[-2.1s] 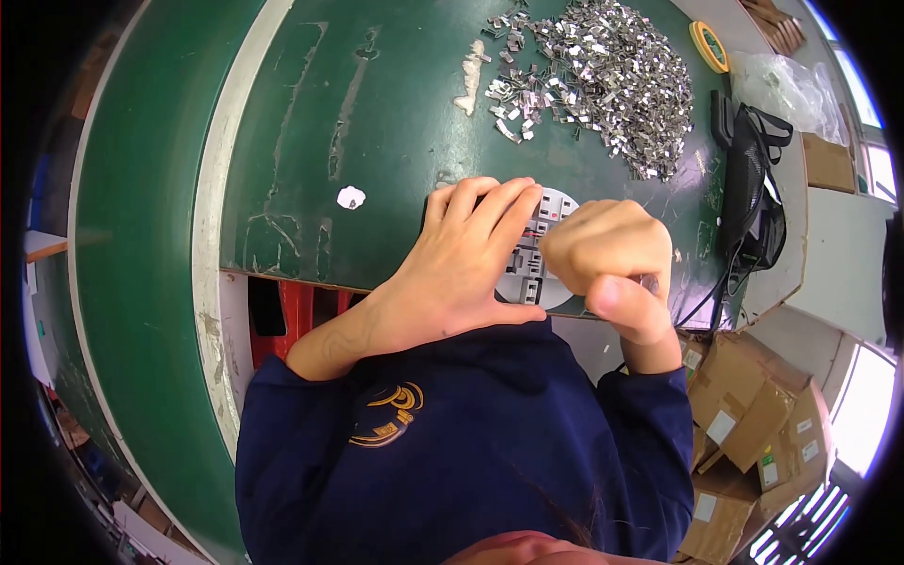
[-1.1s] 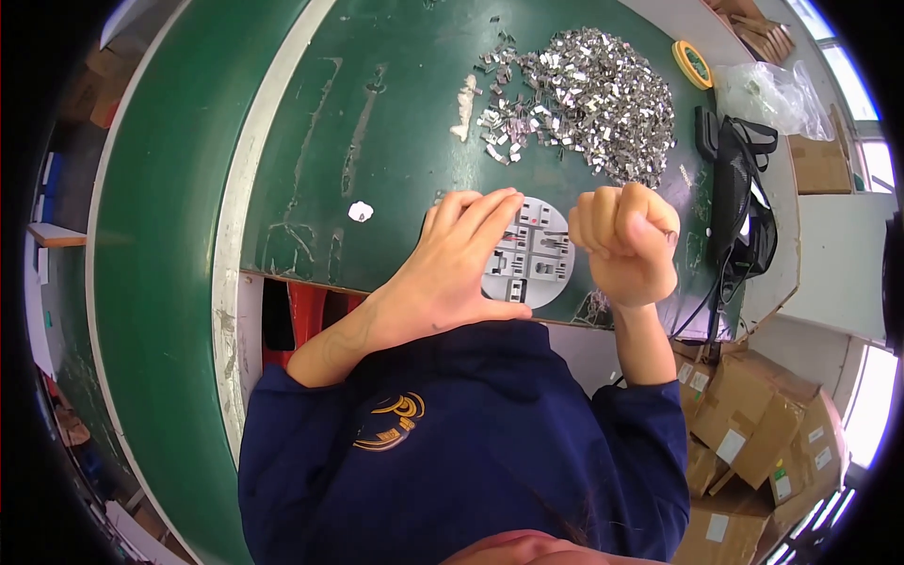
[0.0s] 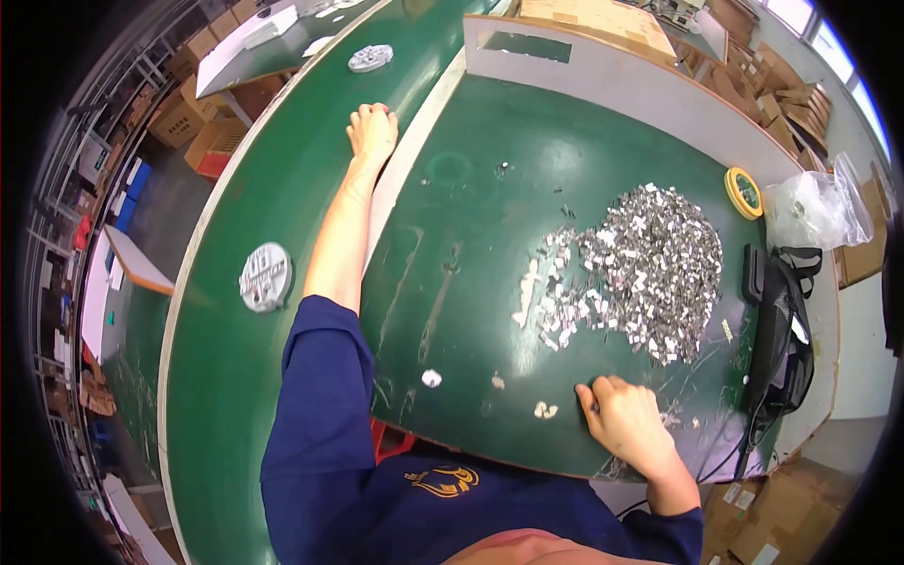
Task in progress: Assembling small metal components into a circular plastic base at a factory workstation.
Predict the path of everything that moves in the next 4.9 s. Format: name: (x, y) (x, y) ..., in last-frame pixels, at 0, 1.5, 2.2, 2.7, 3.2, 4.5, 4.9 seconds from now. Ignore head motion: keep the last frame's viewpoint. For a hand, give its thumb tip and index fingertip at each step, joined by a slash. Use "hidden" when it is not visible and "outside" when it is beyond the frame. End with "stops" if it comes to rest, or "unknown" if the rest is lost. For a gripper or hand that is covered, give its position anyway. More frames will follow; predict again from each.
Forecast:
round grey plastic socket base: (370, 58) hidden (565, 440) (562, 442) (562, 441) (559, 437) (559, 432)
small screwdriver: hidden (606, 391) (651, 419) (640, 451) hidden (629, 443) (619, 443)
small metal clip: hidden (571, 380) (607, 408) (577, 440) (576, 431) (576, 423) (573, 419)
left hand: (393, 117)/(380, 109) (446, 140)/(457, 125) (510, 448)/(527, 444) (556, 438)/(565, 428) (557, 436)/(566, 427) (557, 431)/(560, 423) (555, 428)/(557, 419)
right hand: (580, 392)/(601, 404) (591, 383)/(589, 376) (614, 415)/(609, 404) (592, 445)/(589, 435) unknown

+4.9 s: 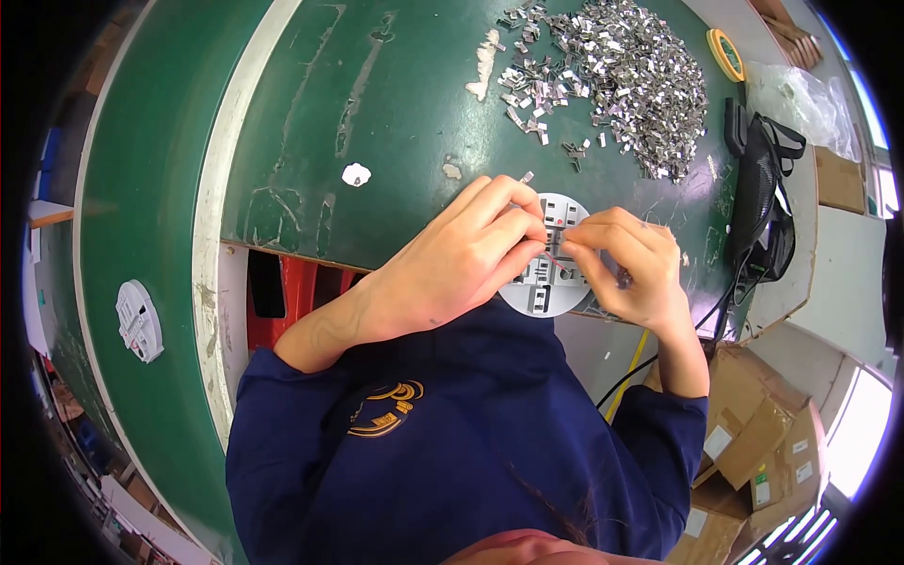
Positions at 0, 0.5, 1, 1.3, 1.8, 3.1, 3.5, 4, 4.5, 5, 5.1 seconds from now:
round grey plastic socket base: (545, 256) (544, 251) (547, 242) (547, 240) (540, 256) (531, 241) stops
small screwdriver: (621, 275) (592, 289) hidden hidden hidden (596, 169) (641, 241) (624, 284) (615, 285) (597, 265) (592, 261)
small metal clip: (527, 177) (527, 177) (527, 177) (527, 177) (527, 177) (538, 160) (553, 217) (556, 239) (552, 238) (539, 230) (537, 227)
left hand: (533, 253)/(537, 239) (531, 243)/(534, 231) (529, 279)/(541, 202) (531, 308)/(541, 190) (524, 321)/(531, 208) (513, 309)/(514, 205) (521, 242)/(534, 210) (527, 244)/(533, 229) (528, 241)/(533, 228) (516, 235)/(515, 223) (516, 234)/(514, 222)
right hand: (570, 247)/(574, 238) (559, 256)/(563, 241) (644, 205)/(648, 248) (663, 188)/(644, 254) (635, 247)/(636, 266) (552, 173)/(546, 158) (566, 232)/(565, 212) (569, 248)/(575, 244) (564, 247)/(573, 243) (563, 237)/(559, 229) (562, 237)/(556, 229)

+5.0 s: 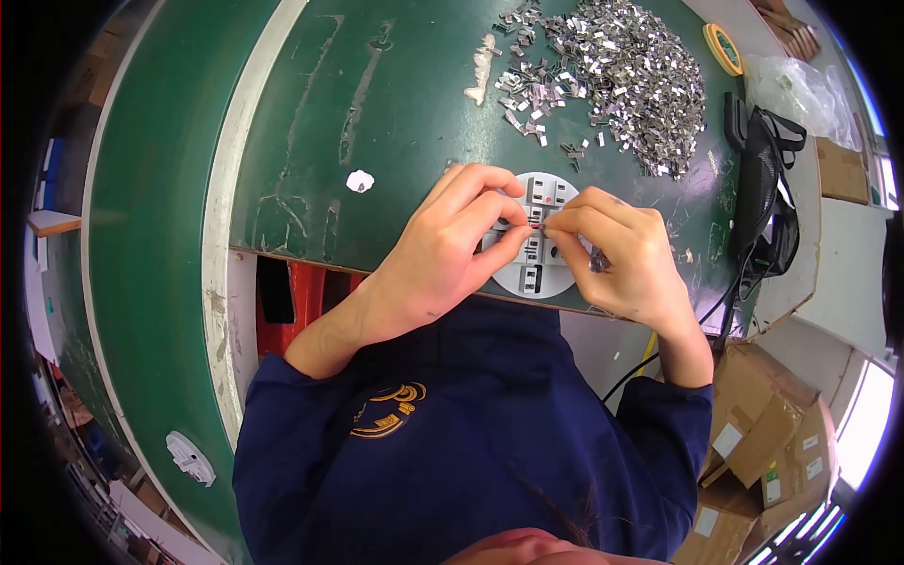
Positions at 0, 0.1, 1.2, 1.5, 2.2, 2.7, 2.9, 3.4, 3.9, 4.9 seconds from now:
round grey plastic socket base: (534, 236) (533, 235) (537, 240) (532, 237) (539, 242) (543, 242) (543, 243) (535, 244) (534, 246) (141, 85)
small screwdriver: (599, 261) (594, 257) (573, 233) (573, 228) (573, 214) (576, 221) (570, 226) (555, 232) (547, 229) (632, 219)
left hand: (519, 233)/(517, 222) (519, 232)/(516, 220) (528, 284)/(536, 176) (526, 296)/(532, 173) (524, 241)/(533, 214) (524, 228)/(531, 219) (528, 228)/(535, 219) (519, 227)/(533, 217) (516, 245)/(526, 205) (230, 56)/(169, 82)
right hand: (565, 234)/(560, 226) (564, 234)/(557, 227) (672, 194)/(644, 266) (644, 223)/(618, 276) (692, 184)/(662, 232) (706, 162)/(670, 218) (694, 149)/(660, 215) (664, 151)/(635, 218) (645, 171)/(630, 239) (703, 230)/(683, 260)

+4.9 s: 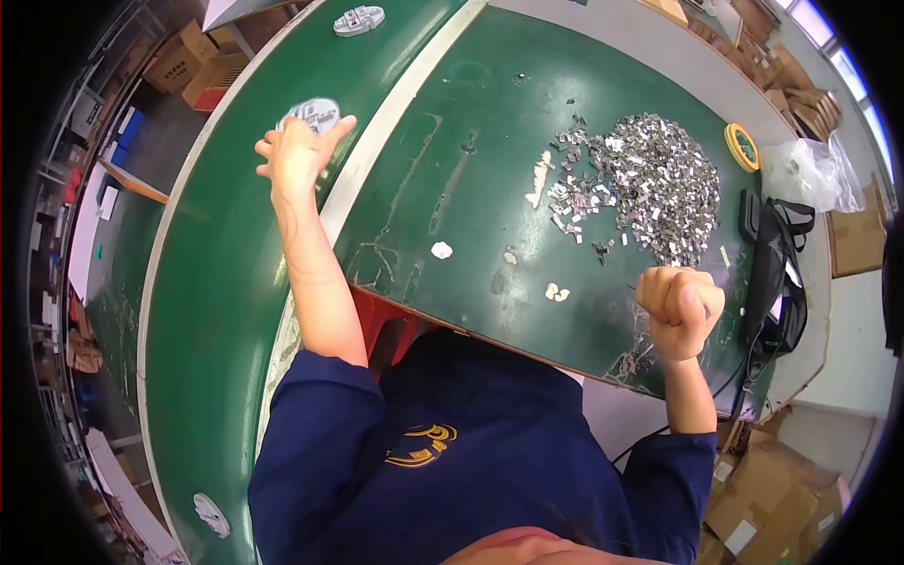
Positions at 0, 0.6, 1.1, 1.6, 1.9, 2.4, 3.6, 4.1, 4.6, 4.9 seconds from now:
round grey plastic socket base: (312, 120) (295, 215) stops
round grey plastic socket base: (359, 20) (359, 20) (355, 35) (591, 98) (571, 326) (568, 322) (572, 326) stops
small screwdriver: (631, 288) (657, 310) (631, 270) (702, 262) (695, 303) (647, 314) (644, 319) (644, 316) (646, 313) (640, 308)
small metal clip: hidden hidden hidden (649, 239) (638, 287) (593, 308) (593, 307) (588, 309) (588, 305) (588, 299)
left hand: (354, 121)/(297, 121) (355, 49)/(338, 29) (349, 50)/(342, 33) (514, 123)/(528, 114) (505, 351)/(528, 345) (558, 310)/(568, 301) (557, 328)/(567, 316) (566, 315)/(578, 302) (568, 311)/(578, 298) (568, 305)/(578, 294)
right hand: (680, 290)/(673, 322) (631, 290)/(635, 287) (610, 260)/(613, 251) (654, 255)/(651, 242) (646, 289)/(645, 278) (605, 310)/(603, 301) (605, 311)/(605, 305) (603, 311)/(599, 303) (605, 308)/(602, 300) (601, 304)/(598, 296)

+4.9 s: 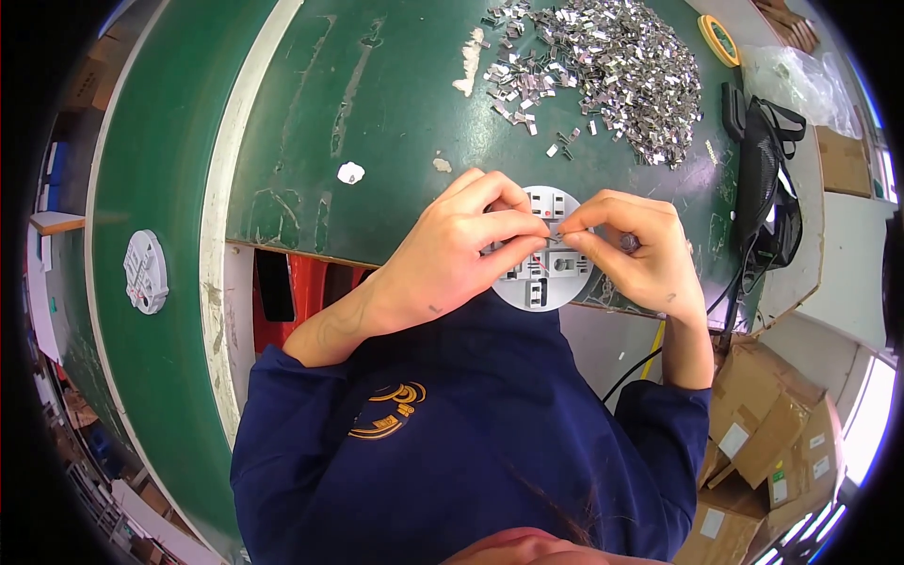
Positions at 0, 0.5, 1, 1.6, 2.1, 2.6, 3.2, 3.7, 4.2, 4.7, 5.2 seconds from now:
round grey plastic socket base: (540, 249) (535, 243) (533, 235) (535, 229) (525, 203) (526, 195) (523, 195) (525, 199) (525, 195) (527, 193) (524, 188)
small screwdriver: (627, 243) (579, 272) (598, 223) (662, 186) (614, 149) (624, 181) (616, 226) (614, 240) (613, 239) (617, 226) (588, 219)
small metal clip: (555, 234) (534, 225) hidden hidden hidden hidden hidden hidden hidden hidden hidden
small metal clip: hidden hidden hidden hidden (552, 129) (545, 149) (542, 186) (545, 194) (545, 188) (548, 180) (530, 182)
left hand: (529, 244)/(541, 230) (512, 236)/(525, 220) (517, 256)/(527, 200) (526, 293)/(528, 171) (516, 267)/(514, 150) (515, 216)/(526, 183) (517, 196)/(523, 182) (522, 201)/(524, 187) (523, 196)/(524, 183) (527, 195)/(536, 176) (513, 194)/(517, 177)
right hand: (574, 240)/(569, 230) (557, 240)/(550, 229) (561, 200)/(576, 227) (624, 123)/(615, 213) (572, 131)/(575, 133) (567, 168)/(560, 155) (562, 198)/(560, 186) (559, 207)/(561, 191) (558, 203)/(560, 187) (560, 200)/(560, 181) (550, 192)/(549, 178)

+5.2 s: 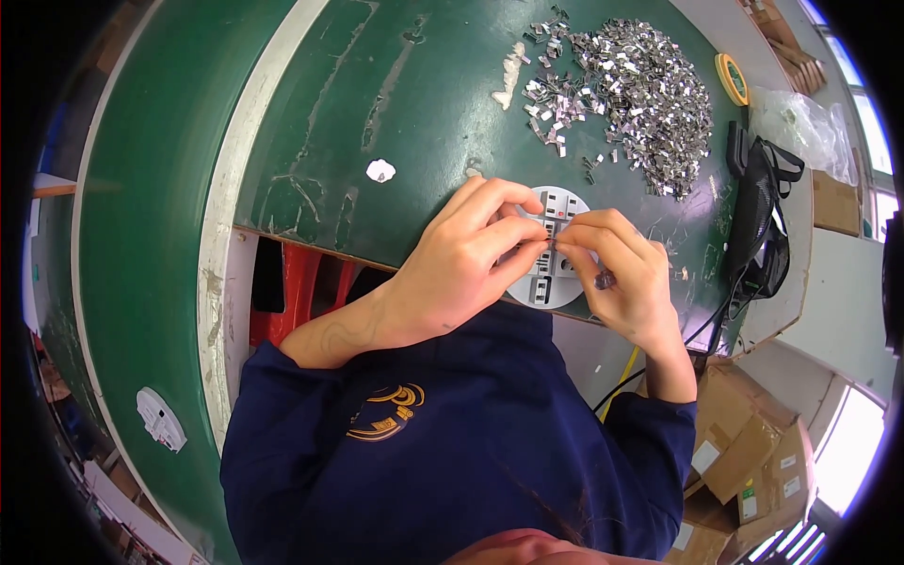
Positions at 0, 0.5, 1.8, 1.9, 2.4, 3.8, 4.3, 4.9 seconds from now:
round grey plastic socket base: (545, 247) (544, 244) (542, 244) (515, 213) (179, 69) (138, 157) stops
round grey plastic socket base: hidden hidden hidden hidden hidden outside (605, 96) (559, 247)
small screwdriver: (605, 280) (590, 258) (605, 230) (638, 222) hidden hidden (675, 222) (673, 239)
left hand: (532, 249)/(539, 235) (531, 239)/(535, 225) (528, 301)/(551, 179) (506, 273)/(513, 144) (248, 21)/(198, 48) outside (506, 139)/(535, 117) (514, 210)/(505, 190)
right hand: (568, 249)/(570, 238) (565, 244)/(565, 232) (711, 201)/(679, 260) (750, 193)/(717, 247) (692, 189)/(691, 236) (589, 190)/(602, 209) (639, 197)/(640, 187) (616, 233)/(617, 220)

